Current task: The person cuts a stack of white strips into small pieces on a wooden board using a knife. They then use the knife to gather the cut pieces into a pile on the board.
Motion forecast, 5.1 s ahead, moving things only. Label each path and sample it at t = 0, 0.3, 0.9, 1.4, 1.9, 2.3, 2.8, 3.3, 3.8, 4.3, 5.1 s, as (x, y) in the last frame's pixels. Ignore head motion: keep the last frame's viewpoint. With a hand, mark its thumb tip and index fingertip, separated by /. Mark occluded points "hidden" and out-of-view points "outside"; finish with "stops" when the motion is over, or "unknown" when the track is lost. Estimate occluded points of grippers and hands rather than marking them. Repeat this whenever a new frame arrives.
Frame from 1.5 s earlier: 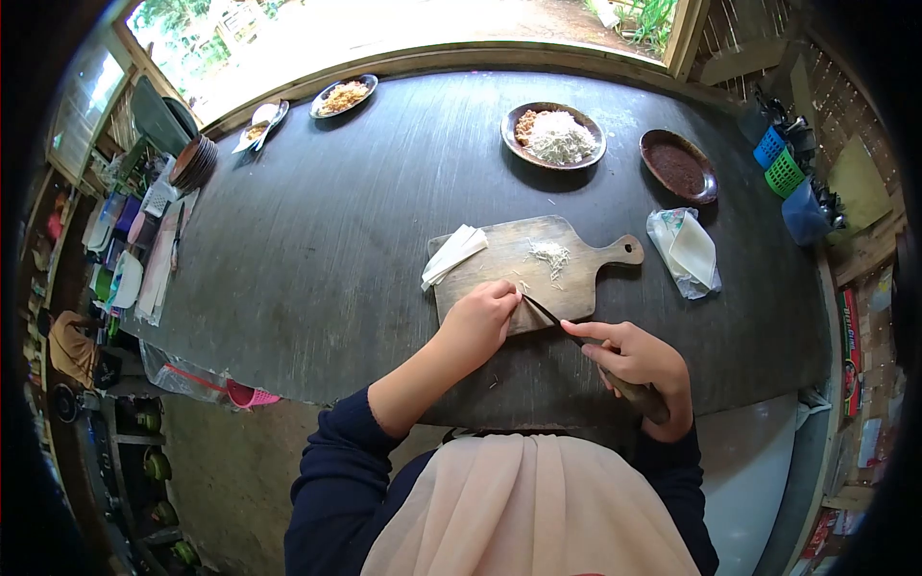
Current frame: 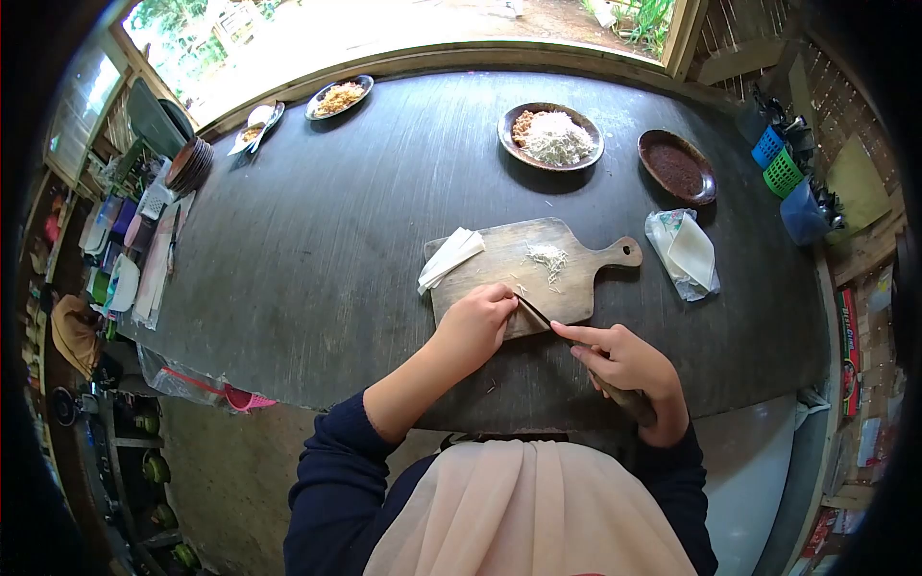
left hand: (504, 318)/(515, 305) (504, 318)/(514, 306) (504, 317)/(514, 305) (505, 316)/(513, 304) (502, 317)/(512, 303) (500, 318)/(509, 306) (499, 319)/(514, 305) (495, 324)/(513, 308) (488, 328)/(510, 309) (493, 332)/(515, 313) (491, 337)/(517, 314)

